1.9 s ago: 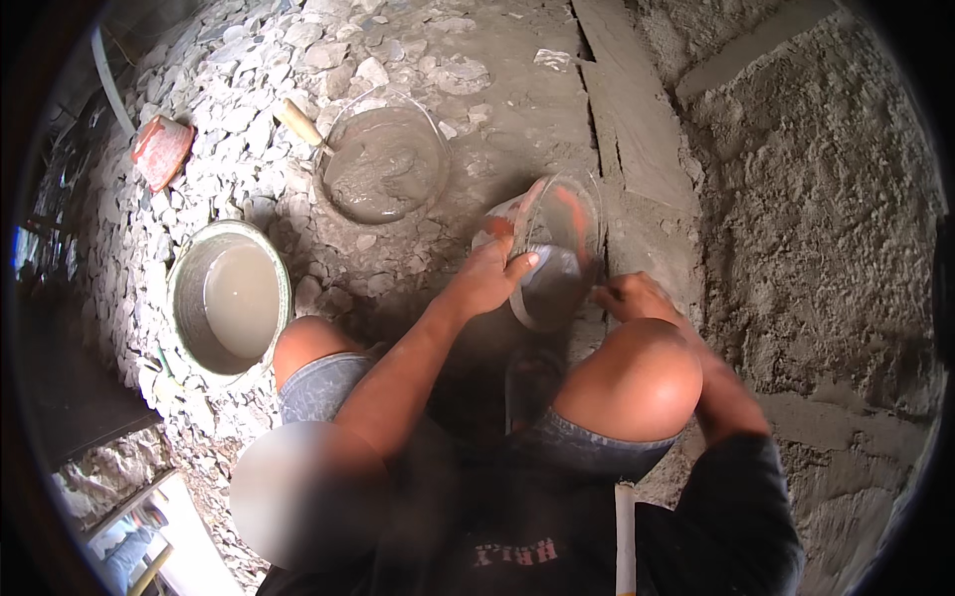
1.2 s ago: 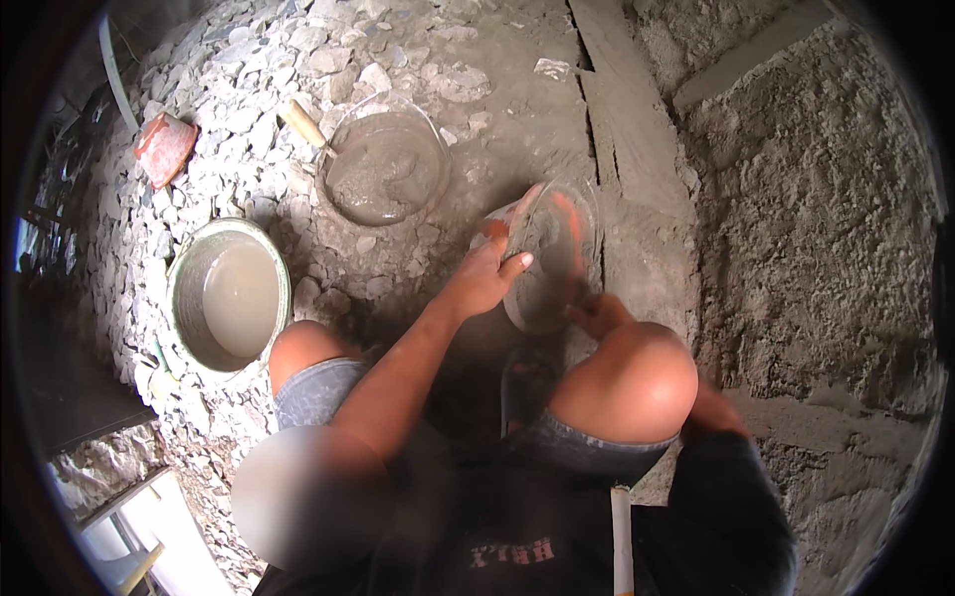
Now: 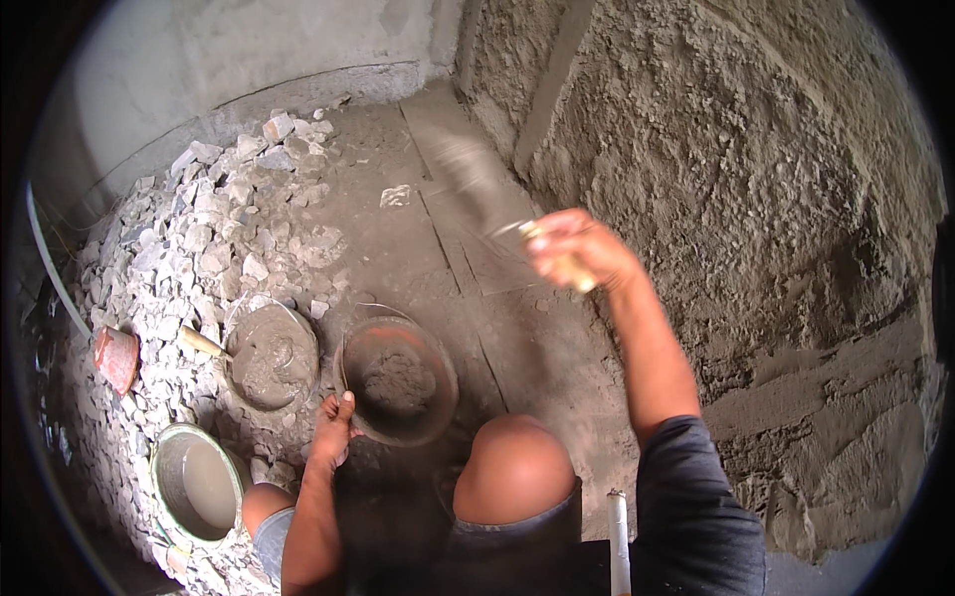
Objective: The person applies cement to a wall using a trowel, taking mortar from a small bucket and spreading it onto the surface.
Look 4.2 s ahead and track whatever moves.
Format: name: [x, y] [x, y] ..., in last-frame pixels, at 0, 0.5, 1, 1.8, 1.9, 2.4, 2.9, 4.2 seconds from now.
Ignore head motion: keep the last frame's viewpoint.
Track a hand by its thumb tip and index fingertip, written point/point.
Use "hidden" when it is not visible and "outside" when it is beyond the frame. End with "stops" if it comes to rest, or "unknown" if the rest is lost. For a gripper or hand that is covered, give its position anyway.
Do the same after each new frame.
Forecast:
steel trowel with wooden handle: [500, 216] [531, 331] [460, 393] [423, 357] [417, 321] [683, 184] [522, 383] [466, 402]
small orange mortar bucket: [397, 380] [418, 384] [422, 394] [410, 382] [409, 384] [410, 377] [404, 378] [414, 388]
left hand: [349, 393]/[355, 406] [401, 387]/[391, 383] [431, 412]/[419, 380] [365, 390]/[367, 397] [366, 393]/[366, 405] [372, 389]/[367, 403] [387, 376]/[377, 366] [424, 406]/[413, 388]
right hand: [539, 246]/[537, 248] [581, 354]/[591, 347] [494, 386]/[497, 386] [475, 390]/[489, 378] [477, 357]/[488, 343] [691, 237]/[694, 249] [555, 433]/[558, 427] [485, 399]/[490, 396]

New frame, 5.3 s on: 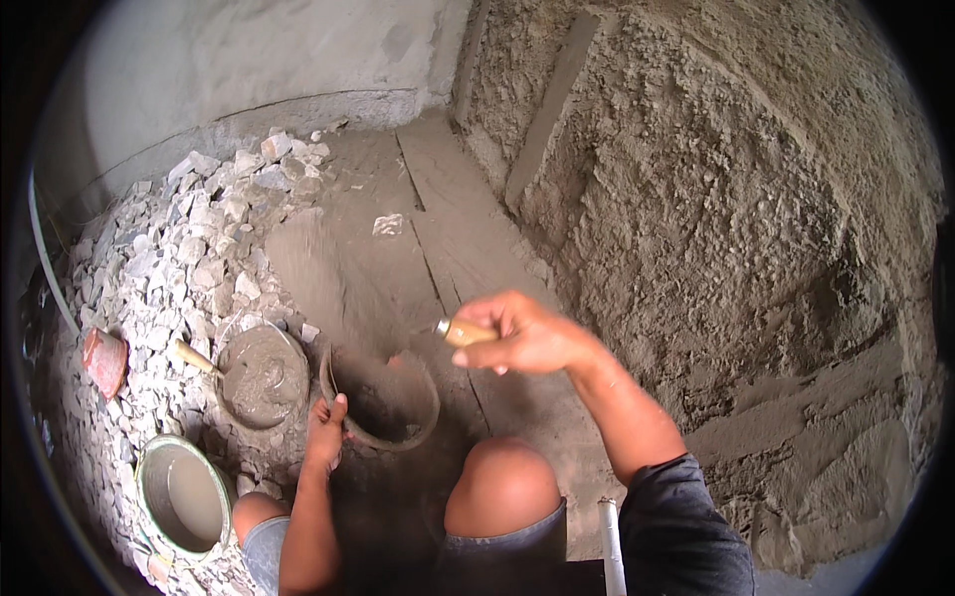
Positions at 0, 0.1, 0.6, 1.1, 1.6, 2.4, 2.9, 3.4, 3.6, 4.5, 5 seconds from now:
steel trowel with wooden handle: [380, 310] [428, 256] [630, 331] [454, 402] [429, 374] [430, 422] [417, 385] [370, 303] [558, 205] [436, 363] [421, 371]
small orange mortar bucket: [380, 392] [378, 385] [387, 383] [404, 383] [404, 386] [416, 387] [381, 373] [370, 376] [390, 362] [408, 357] [406, 360]
left hand: [343, 396]/[346, 405] [341, 396]/[344, 405] [356, 386]/[353, 404] [380, 399]/[356, 371] [379, 405]/[362, 374] [392, 413]/[381, 382] [346, 395]/[349, 397] [340, 388]/[345, 394] [357, 378]/[360, 382] [371, 378]/[362, 355] [372, 381]/[364, 355]
right hand: [464, 359]/[468, 349] [500, 297]/[490, 288] [657, 381]/[651, 381] [496, 442]/[495, 426] [465, 409]/[457, 396] [453, 437]/[454, 432] [453, 418]/[449, 411] [443, 341]/[424, 325] [581, 232]/[573, 227] [457, 403]/[453, 380] [453, 401]/[436, 382]

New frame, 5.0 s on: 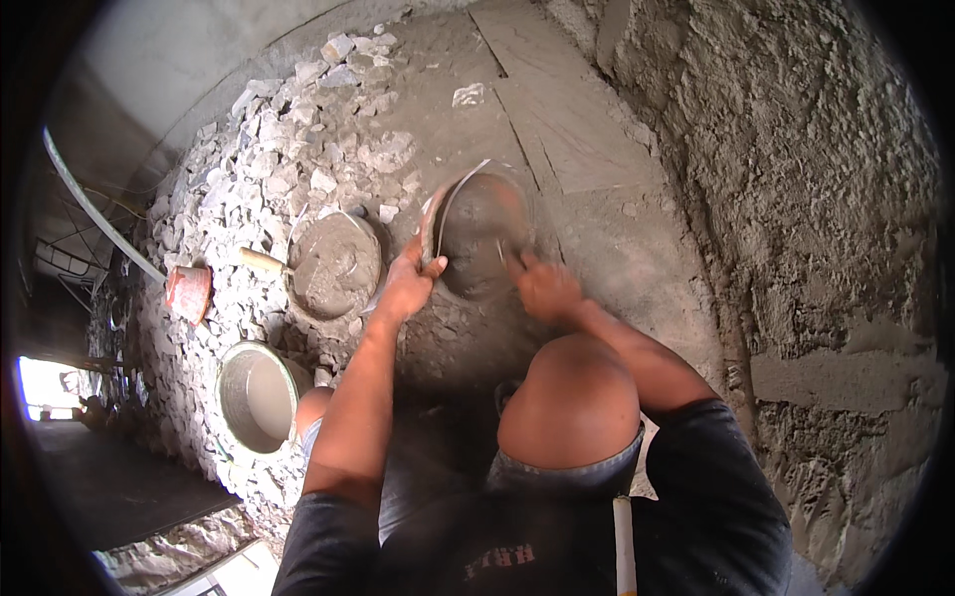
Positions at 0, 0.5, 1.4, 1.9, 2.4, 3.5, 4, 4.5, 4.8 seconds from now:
steel trowel with wooden handle: [495, 246] [506, 239] [483, 260] [483, 245] [495, 241] [838, 161] [557, 118] [288, 177] [308, 261]
small orange mortar bucket: [479, 234] [482, 233] [455, 220] [460, 196] [481, 188] [292, 261] [150, 329] [186, 342] [186, 342]
left hand: [440, 260]/[432, 232] [453, 260]/[436, 233] [418, 272]/[411, 248] [424, 256]/[418, 243] [442, 262]/[431, 257] [253, 329]/[253, 332] [164, 363]/[171, 354] [284, 381]/[285, 381] [268, 312]/[274, 311]
right hand: [531, 279]/[513, 258] [535, 281]/[531, 262] [536, 309]/[525, 294] [534, 270]/[523, 258] [538, 265]/[529, 273] [871, 274]/[845, 236] [663, 327]/[665, 321] [338, 213]/[342, 208] [308, 263]/[310, 263]

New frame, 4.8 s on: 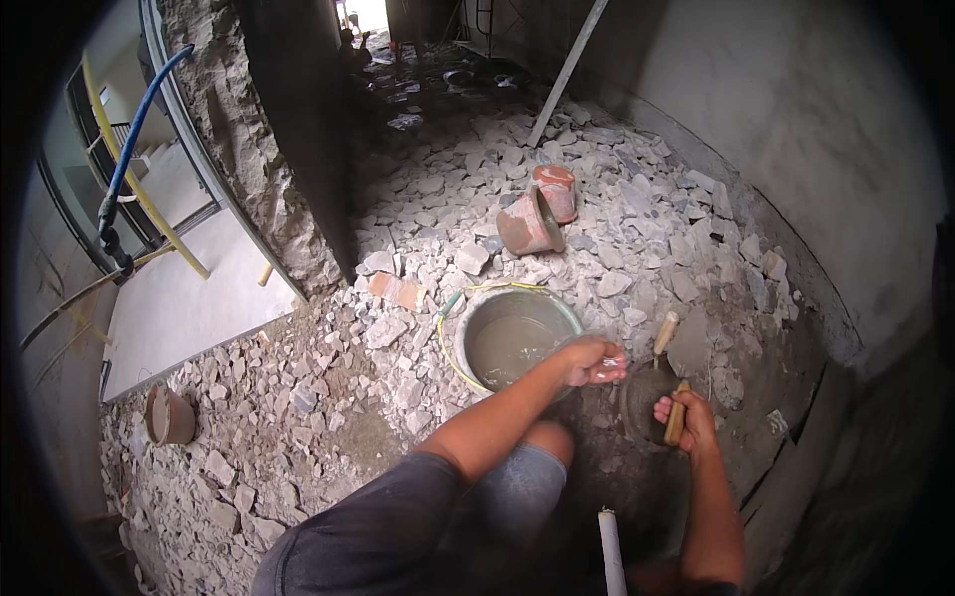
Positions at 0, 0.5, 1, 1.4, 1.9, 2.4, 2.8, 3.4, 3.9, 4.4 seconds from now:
steel trowel with wooden handle: [675, 390] [715, 329] [714, 392] [718, 402] [709, 398] [665, 422] [642, 426] [619, 446] [655, 442] [743, 486]
small mortar-coated bucket with wire handle: [649, 402] [649, 402] [649, 402] [649, 402] [649, 402] [644, 406] [630, 415] [633, 417] [636, 421] [624, 418]
mortar-covered trowel with pale wooden handle: [658, 352] [646, 348] [653, 329] [577, 213] [555, 239] stops
left hand: [612, 350]/[615, 358] [655, 366]/[647, 341] [676, 319]/[662, 303] [588, 209]/[572, 193] [639, 344]/[620, 332] [608, 383]/[595, 387] [591, 418]/[583, 427] [603, 425]/[595, 426] [601, 415]/[594, 419] [602, 399]/[584, 387]
right hand: [674, 392]/[671, 391] [697, 381]/[712, 376] [730, 440]/[739, 431] [727, 446]/[735, 441] [723, 439]/[731, 434] [691, 427]/[690, 425] [661, 456]/[664, 455] [627, 461]/[628, 480] [650, 467]/[651, 485] [725, 534]/[728, 543]

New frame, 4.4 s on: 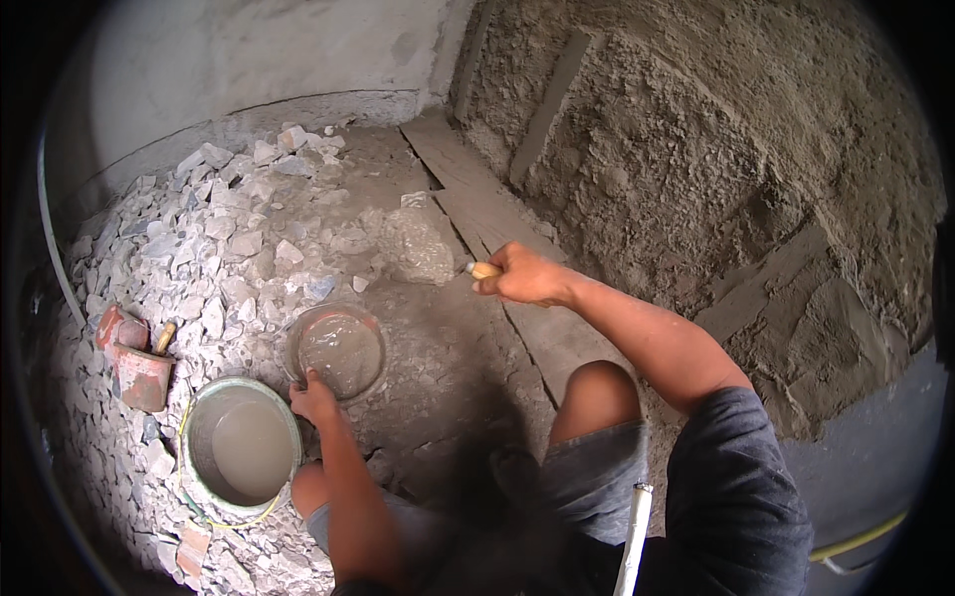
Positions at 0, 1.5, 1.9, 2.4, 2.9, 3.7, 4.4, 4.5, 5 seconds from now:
steel trowel with wooden handle: [440, 259] [423, 287] [356, 339] [360, 363] [374, 328] [642, 295] [591, 322] [543, 299] [551, 307]
small mortar-coated bucket with wire handle: [336, 352] [334, 355] [334, 355] [334, 355] [334, 355] [334, 355] [334, 355] [340, 355] [319, 362]
left hand: [309, 368]/[296, 381] [294, 409]/[272, 405] [291, 423]/[269, 418] [280, 417]/[260, 412] [284, 416]/[265, 413] [306, 391]/[291, 388] [312, 385]/[302, 385] [310, 380]/[301, 385] [297, 393]/[283, 410]
right hand: [480, 289]/[495, 285] [471, 296]/[483, 293] [380, 325]/[381, 325] [380, 356]/[385, 339] [409, 330]/[426, 332] [667, 319]/[665, 325] [611, 359]/[616, 354] [573, 337]/[578, 333] [573, 346]/[578, 345]

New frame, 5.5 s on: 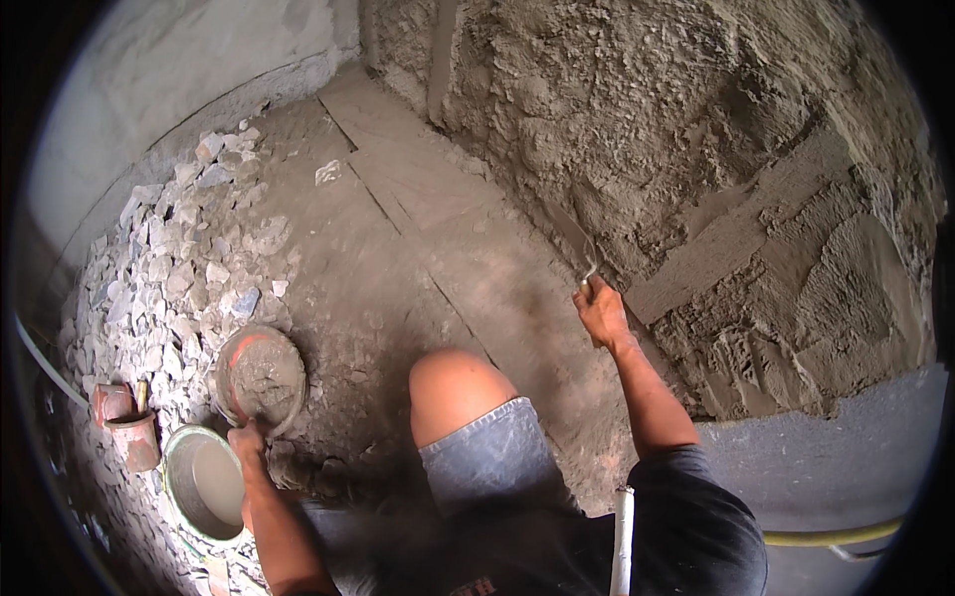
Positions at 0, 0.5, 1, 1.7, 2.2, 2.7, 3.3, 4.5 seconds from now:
steel trowel with wooden handle: [582, 250] [622, 224] [687, 233] [656, 255] [647, 259] [589, 219] [698, 217] [592, 186]
right hand: [578, 292]/[588, 287] [627, 260]/[634, 257] [694, 278]/[695, 285] [656, 303]/[664, 302] [643, 300]/[648, 302] [591, 253]/[600, 250] [694, 267]/[694, 276] [595, 225]/[602, 226]

